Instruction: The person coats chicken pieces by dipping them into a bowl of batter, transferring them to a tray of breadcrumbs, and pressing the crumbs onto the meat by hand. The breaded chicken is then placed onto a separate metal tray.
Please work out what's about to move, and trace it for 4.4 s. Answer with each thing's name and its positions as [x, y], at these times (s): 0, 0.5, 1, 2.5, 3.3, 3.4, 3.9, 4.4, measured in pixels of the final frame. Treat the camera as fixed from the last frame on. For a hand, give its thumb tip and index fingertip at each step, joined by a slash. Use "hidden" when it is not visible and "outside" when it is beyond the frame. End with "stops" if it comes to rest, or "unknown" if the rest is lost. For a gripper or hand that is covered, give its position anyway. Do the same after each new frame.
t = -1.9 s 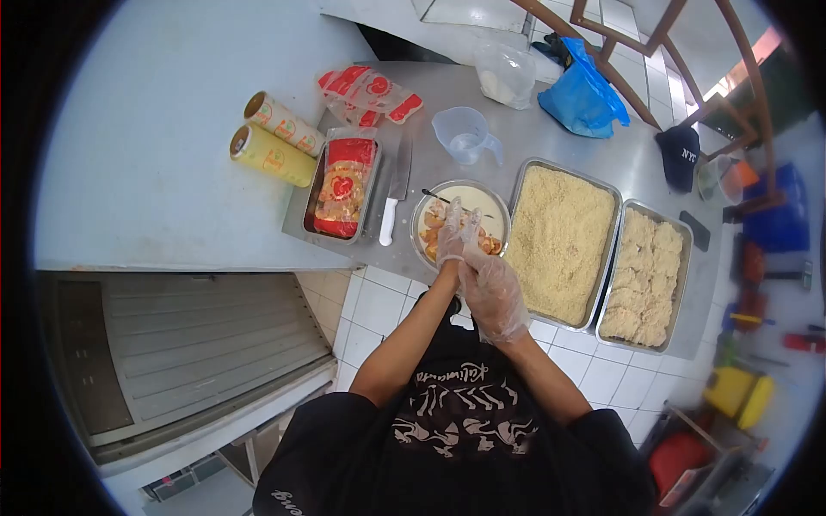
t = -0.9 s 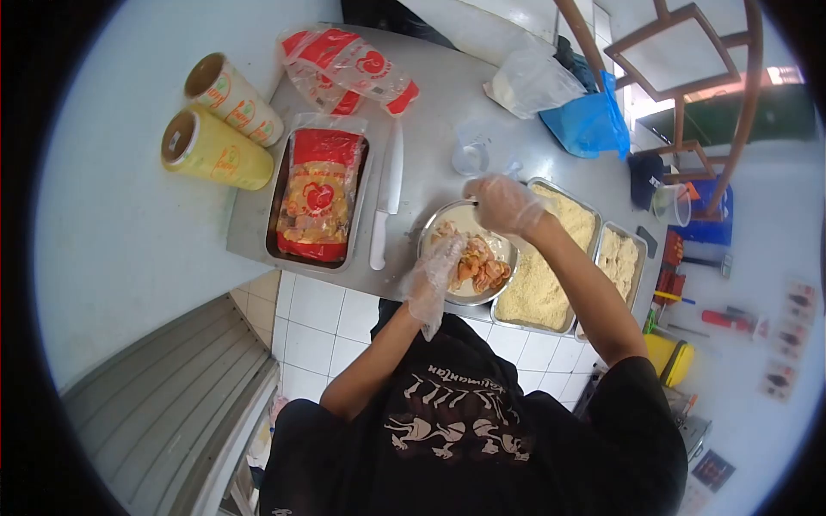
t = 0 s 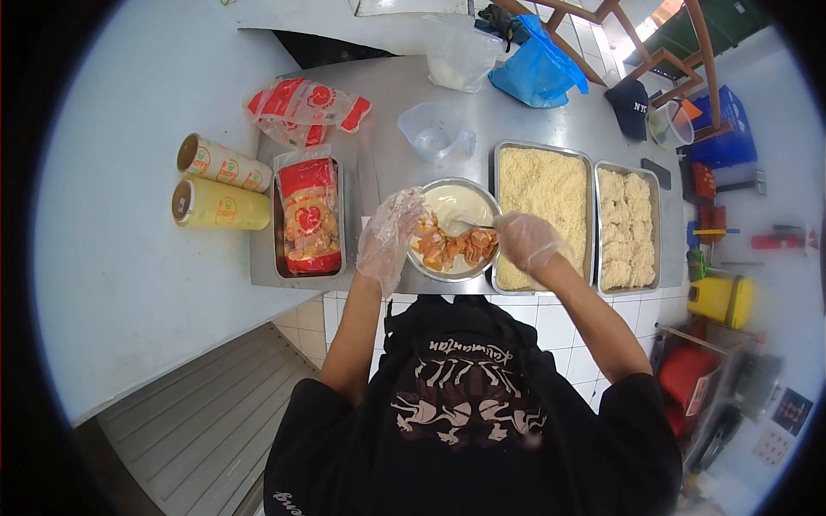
metal spoon with black handle: [475, 226] [474, 229] [464, 219] [461, 253] [474, 244] [477, 236] [481, 233] [484, 244]
left hand: [394, 200]/[406, 188] [398, 198]/[406, 187] [390, 195]/[403, 183] [401, 202]/[414, 191] [416, 203]/[427, 190] [418, 204]/[428, 191] [424, 206]/[436, 193] [429, 209]/[435, 195]
right hand: [504, 226]/[507, 229] [487, 227]/[493, 228] [477, 224]/[480, 222] [471, 249]/[474, 249] [494, 244]/[479, 226] [496, 240]/[492, 233] [497, 234]/[501, 237] [506, 241]/[510, 246]

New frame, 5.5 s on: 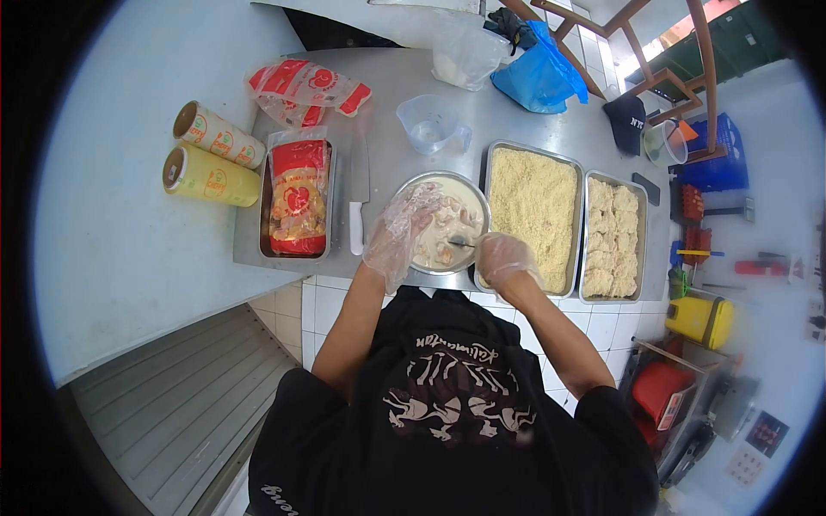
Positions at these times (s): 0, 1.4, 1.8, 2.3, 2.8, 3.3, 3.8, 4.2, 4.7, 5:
metal spoon with black handle: [467, 245] [472, 219] [463, 215] [439, 207] [420, 220] [423, 228] [435, 248] [464, 225] [463, 218] [446, 186]
left hand: [422, 206]/[433, 191] [402, 190]/[413, 178] [397, 185]/[412, 174] [387, 184]/[406, 174] [382, 187]/[400, 176] [391, 190]/[406, 175] [393, 188]/[407, 177] [398, 189]/[411, 176] [395, 195]/[407, 182] [384, 204]/[401, 193]
right hand: [489, 243]/[494, 247] [493, 224]/[495, 229] [483, 217]/[486, 222] [465, 212]/[467, 215] [447, 222]/[449, 224] [444, 229]/[445, 232] [454, 250]/[459, 253] [485, 228]/[486, 230] [482, 211]/[486, 212] [458, 181]/[464, 183]

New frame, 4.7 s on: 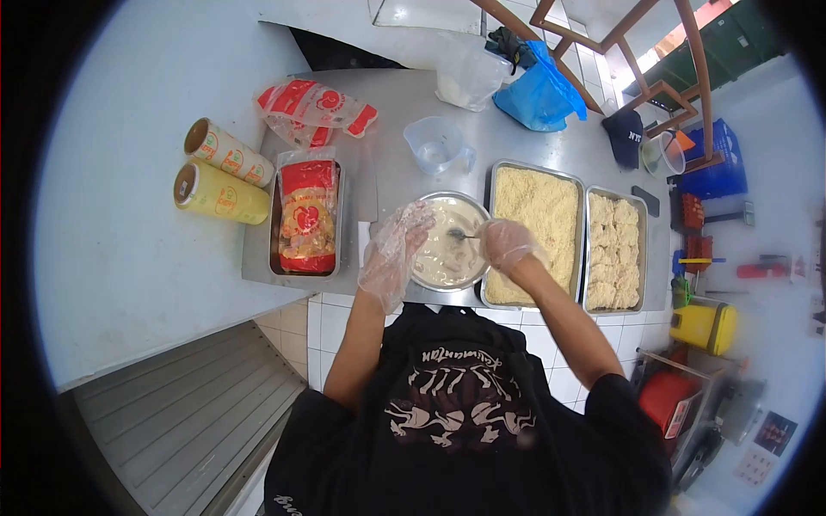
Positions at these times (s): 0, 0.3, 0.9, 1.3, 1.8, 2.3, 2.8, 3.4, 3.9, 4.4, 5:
metal spoon with black handle: [469, 236] [452, 205] [401, 213] stops
chicken fillet piece: hidden hidden hidden hidden [439, 236] [440, 230] [448, 233] [430, 243] [453, 230] [455, 217] [480, 209]
left hand: [405, 215]/[416, 202] [394, 223]/[410, 213] [398, 223]/[406, 216] [455, 245]/[450, 226] [446, 242]/[442, 229] [442, 238]/[440, 223] [442, 233]/[440, 220] [431, 250]/[432, 240] [446, 230]/[447, 216] [431, 209]/[434, 189] [449, 190]/[456, 162]
right hand: [488, 229]/[491, 230] [465, 201]/[469, 203] [452, 191]/[443, 176] [553, 291]/[557, 282] [546, 294]/[546, 286] [549, 286]/[549, 279] [547, 285]/[547, 278] [548, 288]/[547, 282] [543, 287]/[542, 280] [544, 283]/[544, 277] [547, 281]/[548, 275]

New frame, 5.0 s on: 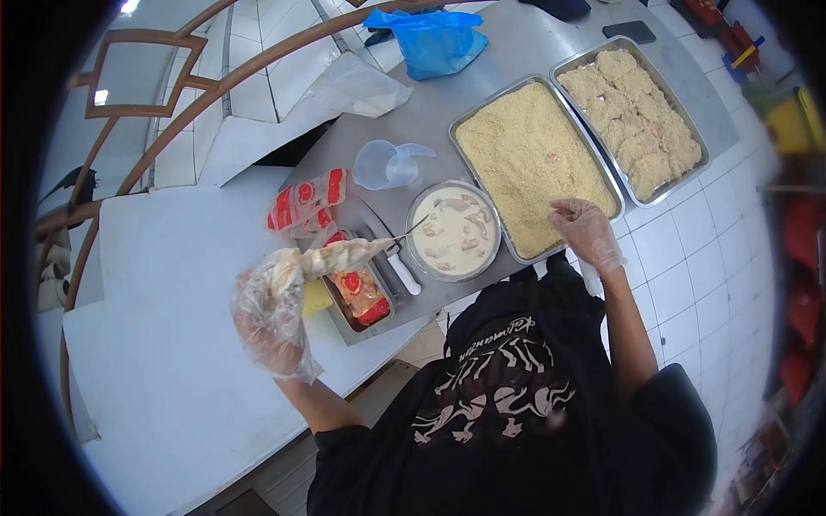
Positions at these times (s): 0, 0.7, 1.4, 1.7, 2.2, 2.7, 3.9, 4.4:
chicken fillet piece: [338, 257] [431, 236] [542, 192] [532, 174] [532, 174] hidden hidden hidden
left hand: [293, 275]/[281, 258] [420, 242]/[417, 230] [518, 174]/[515, 161] [498, 182]/[490, 158] [452, 239]/[437, 220] [456, 246]/[443, 230] [464, 248]/[454, 233] [455, 249]/[446, 236]
right hand: [553, 213]/[555, 203] [557, 216]/[560, 205] [587, 201]/[595, 189] [561, 215]/[585, 182] [559, 163]/[559, 141] [555, 141]/[538, 121] [547, 172]/[546, 146] [532, 137]/[534, 118]

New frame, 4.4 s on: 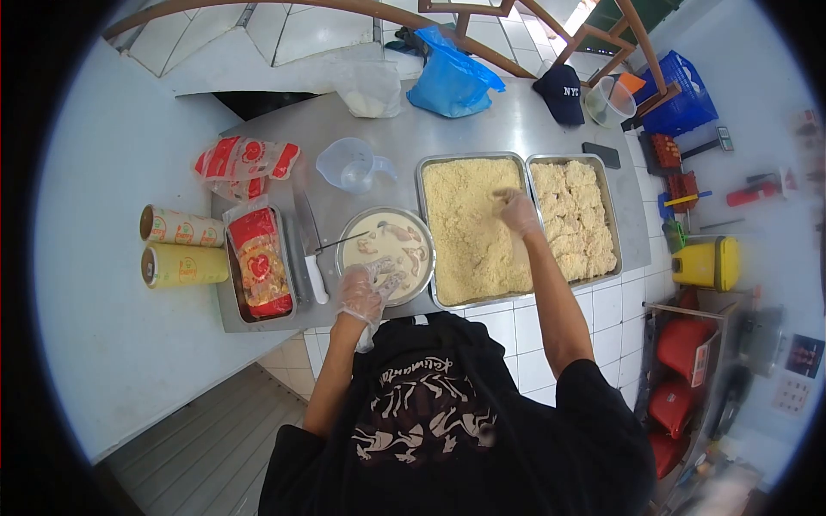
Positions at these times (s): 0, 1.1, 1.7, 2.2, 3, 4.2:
left hand: [400, 275]/[392, 260] [404, 272]/[397, 255] [398, 266]/[392, 251] [395, 258]/[389, 244] [401, 257]/[393, 238] [394, 269]/[386, 251]
right hand: [490, 204]/[498, 189] [491, 230]/[496, 213] [454, 204]/[476, 182] [455, 188]/[481, 169] [464, 198]/[483, 181] [482, 231]/[491, 221]

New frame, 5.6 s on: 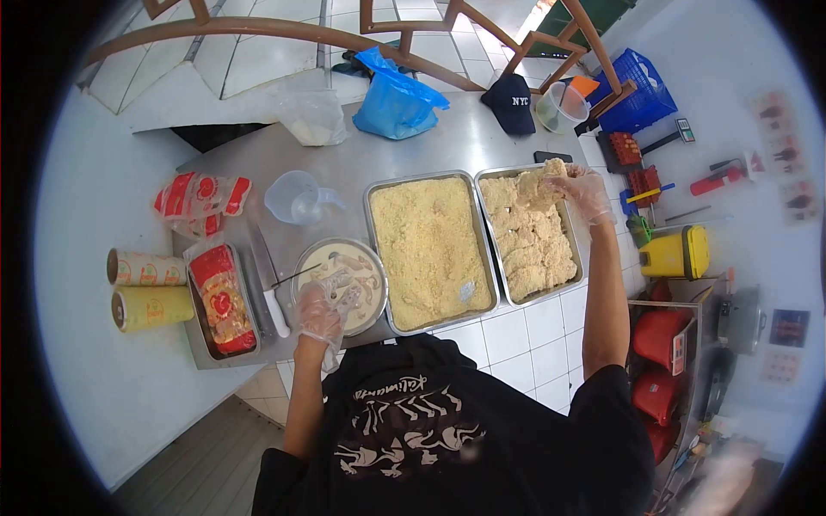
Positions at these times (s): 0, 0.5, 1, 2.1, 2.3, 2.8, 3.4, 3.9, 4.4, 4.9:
chicken fillet piece: [539, 187] [526, 186] [529, 190] [522, 189] stops
chicken fillet piece: hidden hidden hidden [340, 305] [335, 302] [331, 303] [328, 293] [315, 290] [332, 285] [427, 281]
left hand: [354, 293]/[345, 273] [352, 287]/[343, 268] [353, 287]/[344, 274] [343, 307]/[336, 296] [338, 308]/[333, 297] [330, 305]/[326, 293] [328, 298]/[322, 293] [309, 294]/[299, 284] [324, 288]/[313, 277] [427, 277]/[418, 267]
right hand: [547, 175]/[551, 170] [517, 176]/[520, 178] [516, 186]/[529, 182] [479, 294]/[492, 283] [476, 296]/[488, 286] [462, 293]/[472, 282] [462, 285]/[470, 275] [461, 282]/[468, 272] [461, 283]/[468, 273] [472, 284]/[482, 273]

